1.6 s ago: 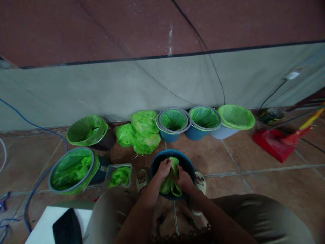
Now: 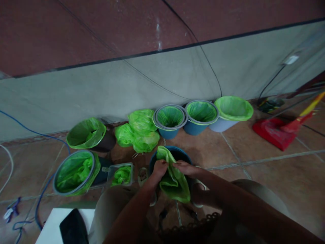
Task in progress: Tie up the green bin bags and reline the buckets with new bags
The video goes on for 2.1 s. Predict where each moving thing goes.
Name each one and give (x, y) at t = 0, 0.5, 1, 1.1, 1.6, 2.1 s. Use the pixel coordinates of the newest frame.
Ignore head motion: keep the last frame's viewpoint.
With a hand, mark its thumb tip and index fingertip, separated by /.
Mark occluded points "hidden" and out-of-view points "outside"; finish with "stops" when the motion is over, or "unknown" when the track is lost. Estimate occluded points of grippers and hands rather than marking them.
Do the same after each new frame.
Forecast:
left hand: (168, 164)/(170, 167) (144, 162)/(143, 162) (154, 166)/(159, 160) (154, 166)/(159, 161) (171, 165)/(165, 156) (160, 154)/(162, 154)

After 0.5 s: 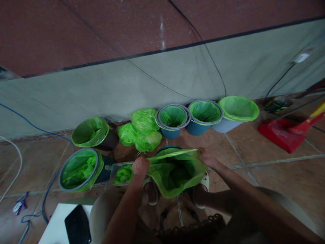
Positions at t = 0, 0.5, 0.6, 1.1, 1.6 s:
left hand: (145, 161)/(145, 161) (156, 165)/(160, 160) (156, 165)/(160, 160) (172, 165)/(166, 155) (162, 153)/(163, 153)
right hand: (196, 152)/(196, 157) (188, 155)/(187, 155) (188, 154)/(187, 155) (179, 148)/(182, 153) (184, 153)/(179, 147)

